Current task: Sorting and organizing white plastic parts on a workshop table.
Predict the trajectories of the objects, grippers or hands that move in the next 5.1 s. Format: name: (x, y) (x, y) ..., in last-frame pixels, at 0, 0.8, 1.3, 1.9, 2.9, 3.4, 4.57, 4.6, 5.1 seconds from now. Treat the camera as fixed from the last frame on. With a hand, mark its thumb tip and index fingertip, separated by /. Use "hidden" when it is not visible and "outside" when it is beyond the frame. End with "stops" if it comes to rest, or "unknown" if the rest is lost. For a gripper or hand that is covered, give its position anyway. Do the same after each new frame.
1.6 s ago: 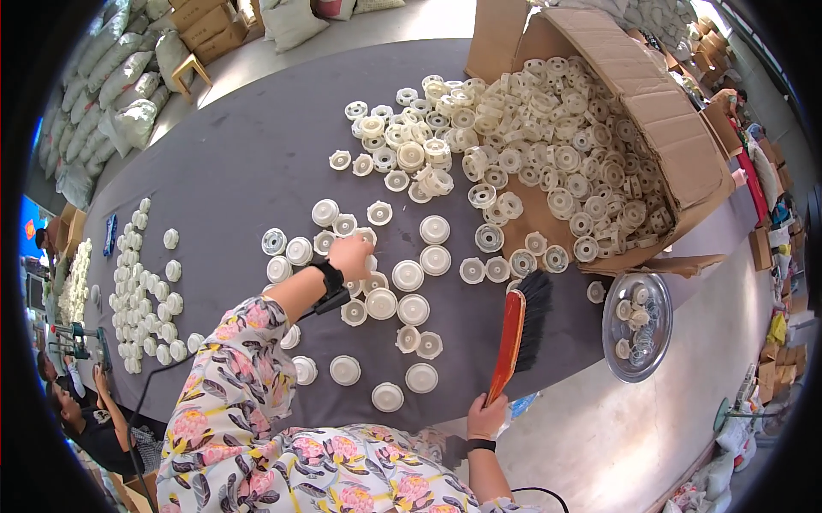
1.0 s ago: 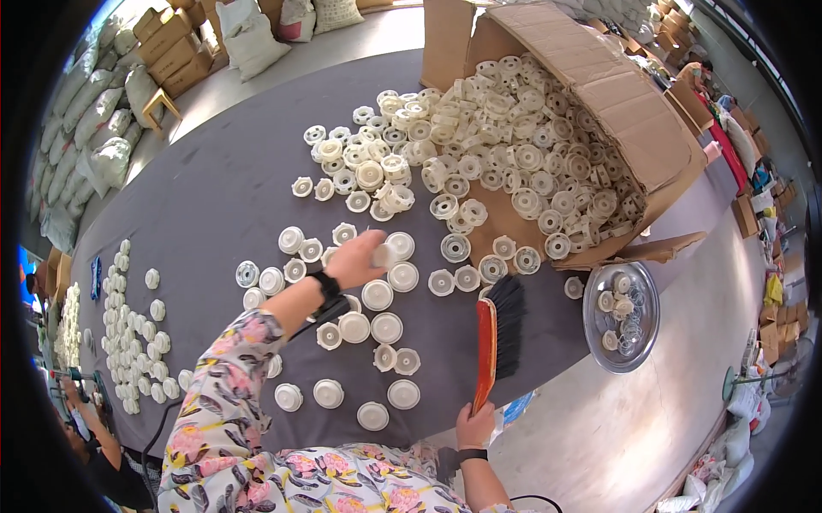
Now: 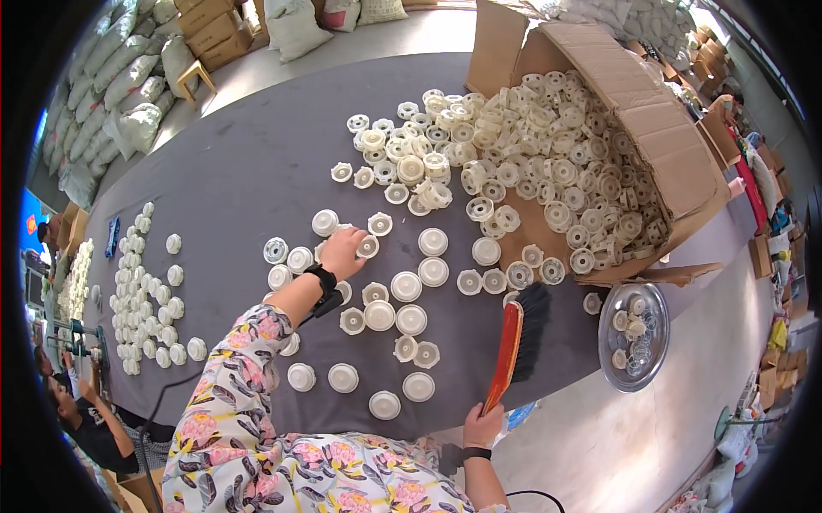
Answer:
round white plastic assembly: (275, 250) (275, 250) (275, 250) (275, 250) (275, 250) (275, 250) (278, 251) (278, 252) (218, 279)
round white plastic assembly: (299, 260) (299, 260) (299, 260) (299, 260) (299, 260) (299, 260) (299, 260) (299, 260) (281, 282)
left hand: (362, 259)/(361, 243) (465, 314)/(464, 308) (457, 341)/(461, 321) (510, 280)/(519, 263) (380, 316)/(380, 314) (321, 324)/(324, 323) (276, 257)/(275, 248) (277, 259)/(277, 250) (275, 299)/(282, 268)

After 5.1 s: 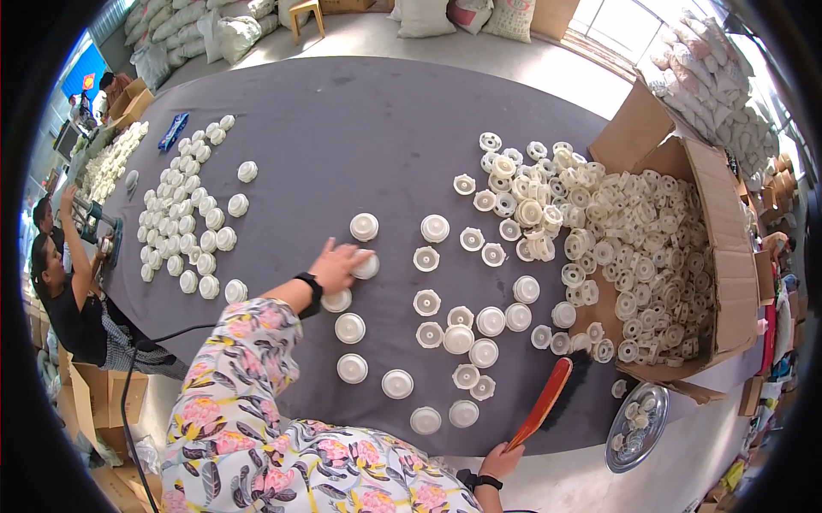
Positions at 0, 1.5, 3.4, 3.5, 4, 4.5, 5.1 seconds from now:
red-handled brush with black bristles: (554, 394) (519, 422) (482, 430) (508, 430) (538, 402) (552, 397) (537, 401)
round white plastic assembly: (483, 353) (483, 353) (483, 353) (483, 353) (483, 353) (494, 326) (370, 245)
round white plastic cap: (459, 339) (459, 339) (459, 339) (459, 339) (484, 340) (491, 323) (367, 243)
round white plastic assembly: (398, 383) (350, 347) hidden hidden hidden hidden hidden
round white plastic assembly: (352, 368) (321, 339) (279, 308) stops
round white plastic assembly: (365, 264) (313, 249) stops
round white plastic assembly: (337, 299) (337, 299) (301, 276) stops
round white plastic assembly: (349, 328) (349, 318) (329, 284) stops
left hand: (348, 277)/(369, 251) (360, 367)/(374, 355) (339, 320)/(339, 292) (369, 324)/(373, 299) (475, 351)/(502, 326) (485, 338)/(497, 314) (373, 261)/(369, 233)
right hand: (506, 444)/(513, 445) (475, 476)/(475, 477) (441, 483)/(438, 481) (460, 482)/(460, 480) (492, 452)/(504, 448) (527, 403)/(544, 392) (515, 304)/(538, 278)

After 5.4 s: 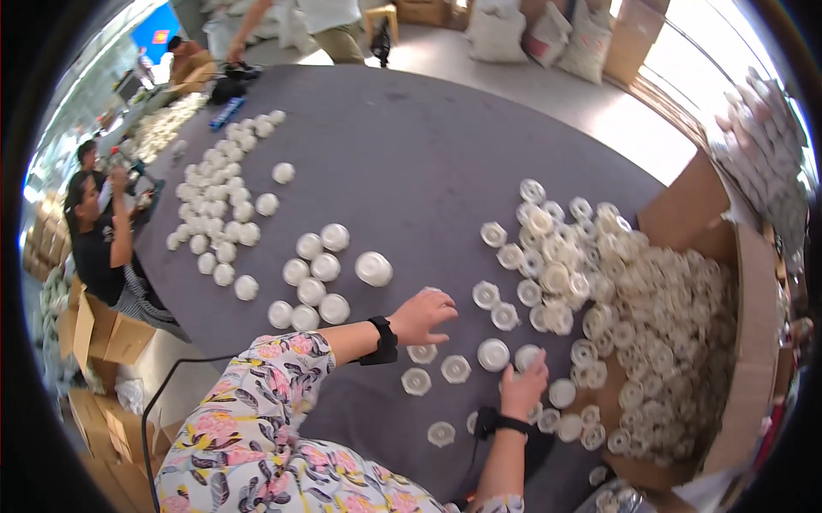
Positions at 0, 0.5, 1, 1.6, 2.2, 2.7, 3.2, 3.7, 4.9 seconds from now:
round white plastic assembly: (528, 358) (527, 377) (520, 397) (519, 391) (364, 328) (362, 345) hidden hidden hidden
round white plastic assembly: (493, 354) (468, 364) (341, 352) (277, 359) (254, 327) (263, 329) (238, 279) (200, 249) hidden
round white plastic assembly: (374, 269) (374, 269) (374, 269) (374, 269) (374, 269) (374, 269) (374, 269) (374, 269) (358, 253)
round white plastic cap: (372, 267) (372, 267) (372, 267) (372, 267) (372, 267) (372, 267) (372, 267) (372, 267) (355, 250)
round white plastic assembly: (280, 314) (280, 314) (280, 314) (280, 314) (280, 314) (280, 314) (246, 278) hidden hidden
round white plastic assembly: (325, 267) (325, 267) (325, 267) (325, 267) (325, 267) (325, 267) (313, 244) hidden hidden
round white plastic assembly: (297, 272) (297, 272) (297, 272) (297, 272) (297, 272) (297, 272) (290, 253) hidden hidden
left hand: (444, 337)/(458, 307) (465, 378)/(480, 354) (347, 369)/(352, 341) (285, 373)/(276, 346) (260, 344)/(244, 313) (298, 385)/(269, 341) (258, 307)/(238, 276) (220, 265)/(201, 242) (189, 252)/(186, 247)
right hand: (512, 369)/(546, 352) (516, 384)/(547, 369) (508, 405)/(538, 388) (502, 401)/(537, 381) (352, 340)/(375, 314) (364, 339)/(390, 316) (292, 289)/(309, 260) (244, 237)/(255, 210) (366, 254)/(384, 238)

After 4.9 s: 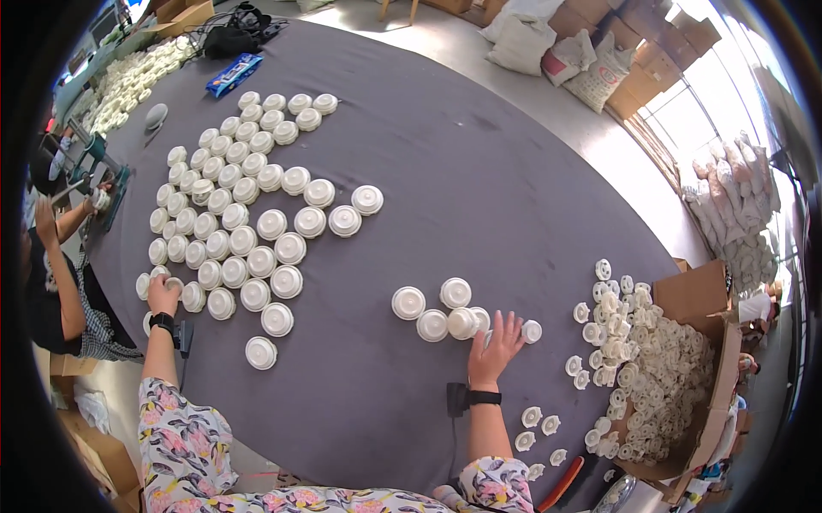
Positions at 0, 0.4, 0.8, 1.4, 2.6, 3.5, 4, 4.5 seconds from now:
red-handled brush with black bristles: (566, 482) (566, 482) (566, 482) (566, 482) (566, 482) (565, 482) (582, 473) (661, 307)
round white plastic cap: (462, 322) (415, 290) (359, 288) (436, 413) (521, 438) hidden hidden hidden
left hand: (175, 286)/(168, 277) (176, 288)/(170, 277) (166, 286)/(165, 282) (375, 304)/(376, 270) (525, 448)/(530, 428) (422, 310)/(413, 281) (520, 356)/(521, 323) (524, 366)/(523, 331)
right hand: (480, 329)/(501, 313) (409, 284)/(424, 266) (372, 279)/(380, 256) (438, 408)/(433, 404) (529, 454)/(516, 463) (528, 509)/(538, 508) (551, 503)/(554, 500) (661, 337)/(660, 333)

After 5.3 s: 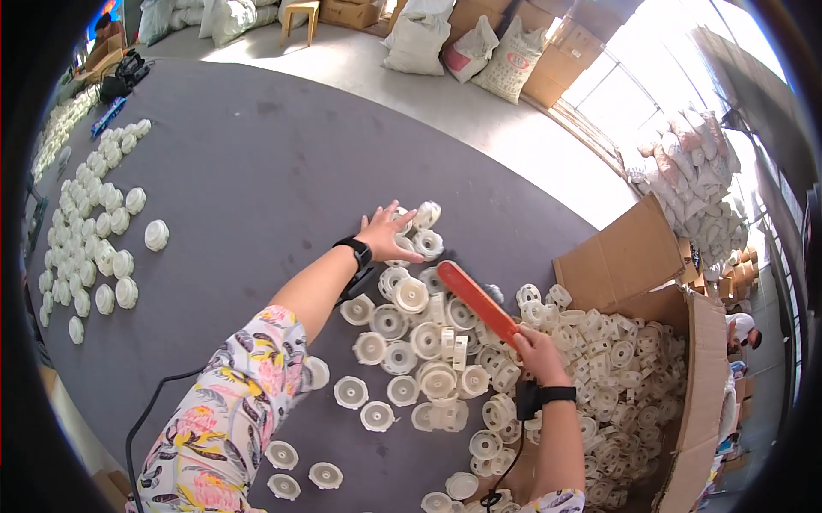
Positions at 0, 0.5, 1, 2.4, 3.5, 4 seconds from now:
red-handled brush with black bristles: (478, 301) (494, 290) (411, 249) outside (610, 431) (552, 424)
left hand: (417, 264)/(414, 212) (339, 311)/(355, 281) (357, 238)/(348, 212) (371, 466)/(390, 446) (521, 292)/(497, 261) (531, 391)/(531, 364)
right hand: (516, 336)/(513, 329) (528, 356)/(521, 344) (450, 290)/(450, 279) outside (576, 472)/(595, 459) (528, 475)/(543, 455)

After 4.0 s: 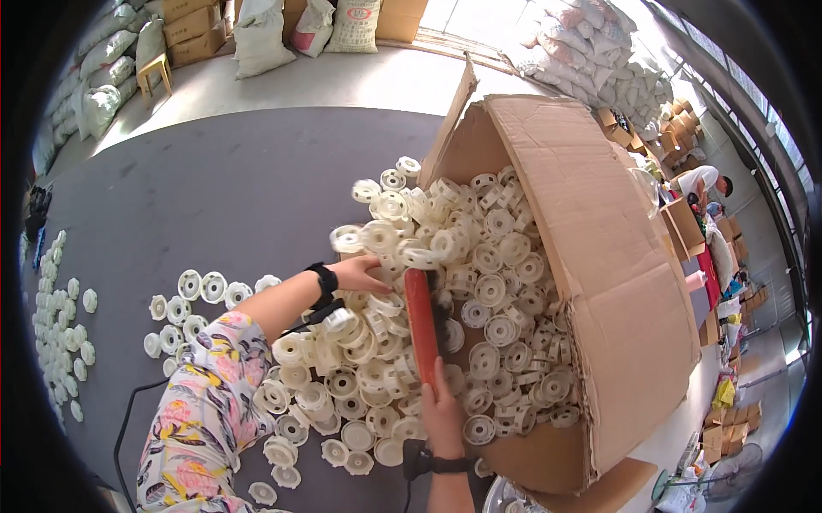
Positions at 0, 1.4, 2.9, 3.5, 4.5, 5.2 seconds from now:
red-handled brush with black bristles: (425, 321) (429, 414) outside stops
left hand: (389, 292)/(390, 267) (325, 379)/(330, 339) (327, 457)/(333, 437) (299, 443)/(292, 401) (253, 509)/(249, 481) (211, 487)/(202, 466)
right hand: (427, 388)/(440, 360) (418, 473)/(440, 448) outside (497, 469)/(517, 454) outside/(300, 500) outside/(270, 505)

